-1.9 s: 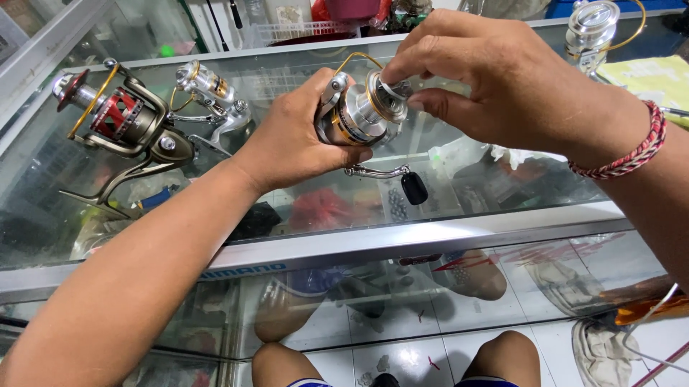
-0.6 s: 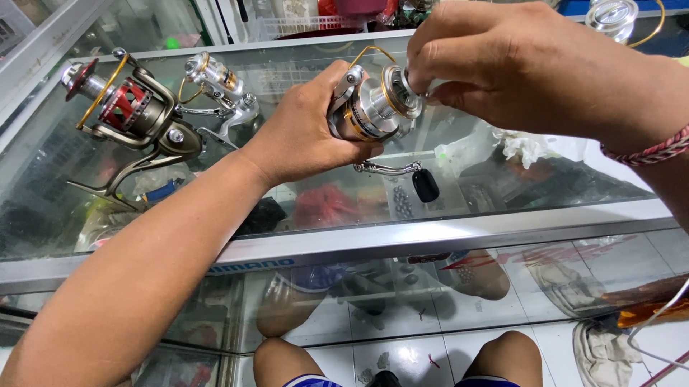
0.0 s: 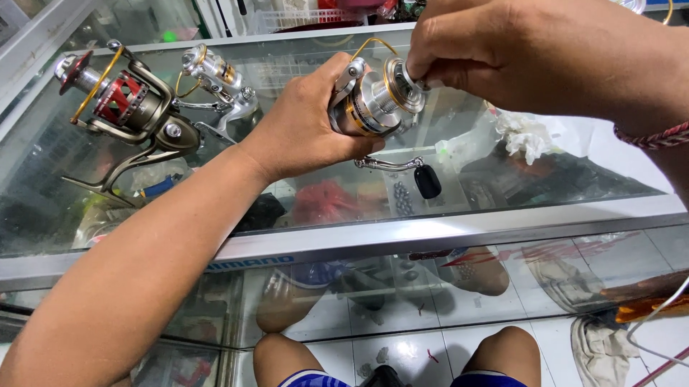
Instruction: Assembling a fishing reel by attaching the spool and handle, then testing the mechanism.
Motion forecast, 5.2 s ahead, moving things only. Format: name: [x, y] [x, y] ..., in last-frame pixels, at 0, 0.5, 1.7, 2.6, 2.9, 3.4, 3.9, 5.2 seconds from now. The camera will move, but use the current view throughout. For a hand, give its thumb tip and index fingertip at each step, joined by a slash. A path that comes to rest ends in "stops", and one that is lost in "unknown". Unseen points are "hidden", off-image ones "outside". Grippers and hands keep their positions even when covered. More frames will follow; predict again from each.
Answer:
left hand: [381, 146]/[359, 97] [379, 146]/[362, 93] [384, 148]/[364, 96] [380, 148]/[366, 94] [383, 147]/[368, 93] [383, 147]/[367, 94] [382, 148]/[371, 93] [381, 150]/[381, 86]
right hand: [427, 72]/[430, 73] [425, 67]/[430, 75] [437, 69]/[420, 49] [438, 57]/[434, 70] [412, 71]/[460, 79] [415, 62]/[458, 83] [417, 75]/[461, 86] [429, 65]/[421, 73]

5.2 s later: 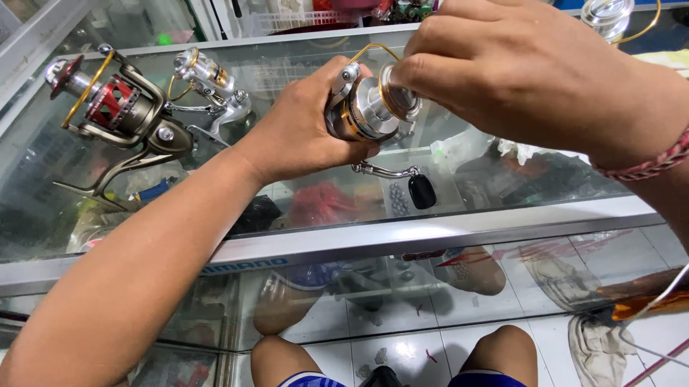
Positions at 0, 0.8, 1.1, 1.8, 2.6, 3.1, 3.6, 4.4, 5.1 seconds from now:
silver and gold spinning reel: [367, 108] [346, 93] [359, 132] [476, 76] [480, 100] [457, 127] [480, 94] [468, 89] [457, 84]
left hand: [372, 153]/[370, 90] [351, 151]/[369, 52] [347, 190]/[390, 106] [349, 122]/[327, 129] [411, 171]/[387, 160] [341, 140]/[341, 129] [318, 130]/[294, 118] [316, 145]/[283, 149] [300, 115]/[300, 92]
right hand: [416, 69]/[408, 77] [433, 158]/[407, 127] [452, 196]/[506, 209] [578, 148]/[590, 198] [518, 206]/[556, 244] [519, 211]/[558, 254] [549, 211]/[572, 246] [519, 195]/[556, 235] [491, 196]/[515, 223]

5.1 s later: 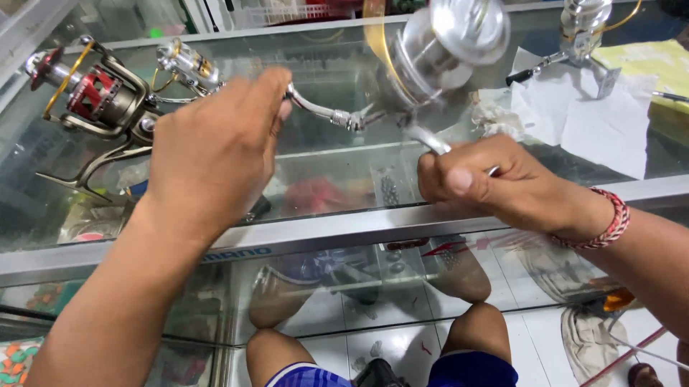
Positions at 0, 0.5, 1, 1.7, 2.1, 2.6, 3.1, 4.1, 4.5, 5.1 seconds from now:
silver and gold spinning reel: [425, 73] [406, 105] [435, 74] [432, 72] [451, 80] [415, 73] [348, 77] [334, 87] [336, 87] [339, 91]
left hand: [277, 107]/[276, 84] [322, 156]/[318, 141] [360, 211]/[348, 198] [356, 220]/[332, 218] [300, 151]/[281, 167] [394, 186]/[363, 42] [376, 98]/[349, 56] [355, 110]/[343, 89] [353, 118]/[345, 52] [351, 117]/[350, 76]
right hand: [456, 181]/[484, 210] [428, 205]/[476, 228] [440, 184]/[480, 217] [453, 178]/[489, 216] [512, 199]/[541, 236] [431, 191]/[461, 233] [405, 153]/[404, 129] [369, 128]/[385, 145] [372, 124]/[385, 146] [374, 131]/[375, 149]

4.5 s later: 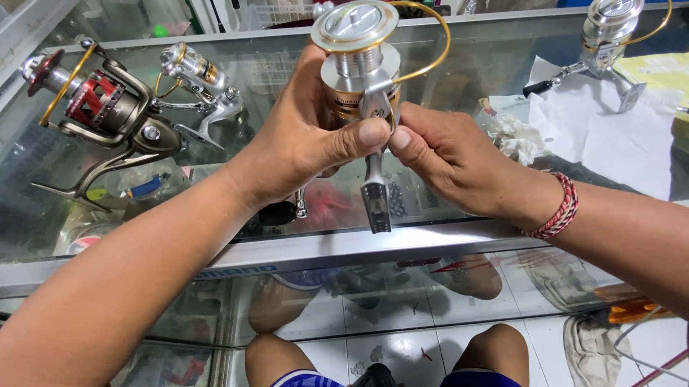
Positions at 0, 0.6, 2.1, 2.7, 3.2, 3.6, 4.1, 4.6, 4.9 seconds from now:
left hand: [379, 133]/[369, 58] [375, 131]/[373, 84] [374, 127]/[370, 80] [383, 143]/[368, 56] [384, 138]/[372, 71] [386, 134]/[370, 50] [382, 135]/[363, 49] stops
right hand: [395, 136]/[406, 157] [396, 143]/[395, 160] [394, 147]/[406, 150] [393, 131]/[389, 153] [392, 148]/[402, 137] [391, 145]/[397, 123] [404, 125]/[410, 91] [429, 93]/[417, 66] [412, 126]/[408, 77]

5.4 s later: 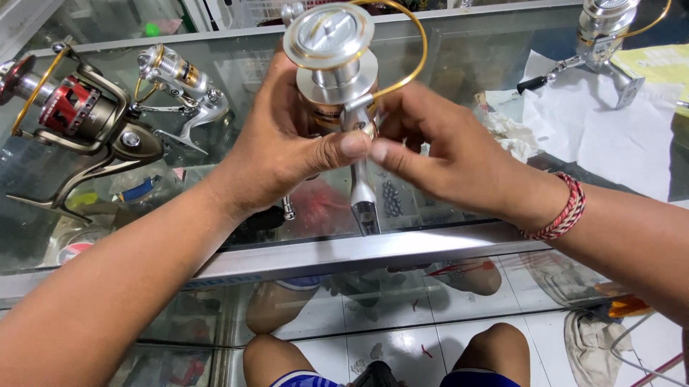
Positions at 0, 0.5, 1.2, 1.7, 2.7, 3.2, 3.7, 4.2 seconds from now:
silver and gold spinning reel: [339, 97] [336, 94] [339, 93] [343, 80] [380, 73] [390, 51] [378, 61] [350, 64]
left hand: [360, 142]/[344, 49] [358, 139]/[340, 61] [362, 129]/[345, 76] [383, 122]/[315, 35] [312, 121]/[288, 104] [316, 199]/[294, 191] [408, 101]/[374, 52] [365, 77]/[368, 73]
right hand: [372, 152]/[371, 126] [370, 153]/[376, 130] [377, 133]/[396, 155] [412, 189]/[427, 218] [428, 147]/[471, 182] [450, 140]/[470, 178] [405, 206]/[384, 199] [388, 117]/[400, 108]

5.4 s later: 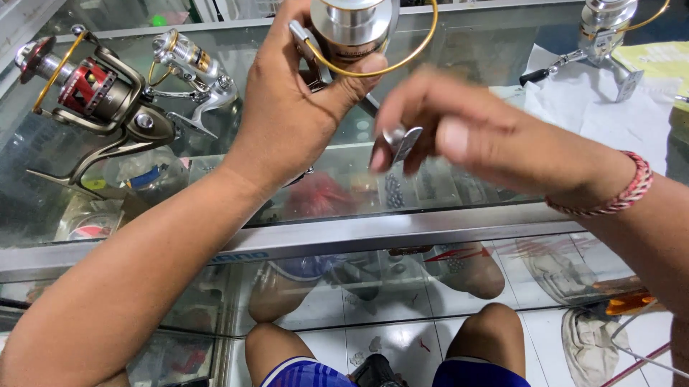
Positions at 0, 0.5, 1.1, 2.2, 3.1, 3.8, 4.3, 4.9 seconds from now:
silver and gold spinning reel: [350, 45] [449, 62] [486, 126] [446, 190] [474, 178] [480, 127] [484, 117] [452, 182]
left hand: [382, 64]/[347, 21] [370, 266]/[357, 230] [339, 286]/[298, 279] [339, 271]/[292, 278] [297, 207]/[251, 213] [346, 281]/[313, 257] [367, 305]/[325, 300] [315, 256]/[269, 278]
right hand: [442, 141]/[386, 135] [534, 148]/[561, 200] [614, 257]/[645, 295] [540, 293]/[597, 325] [568, 300]/[606, 347] [606, 294]/[644, 322] [604, 270]/[639, 314] [534, 303]/[599, 325]

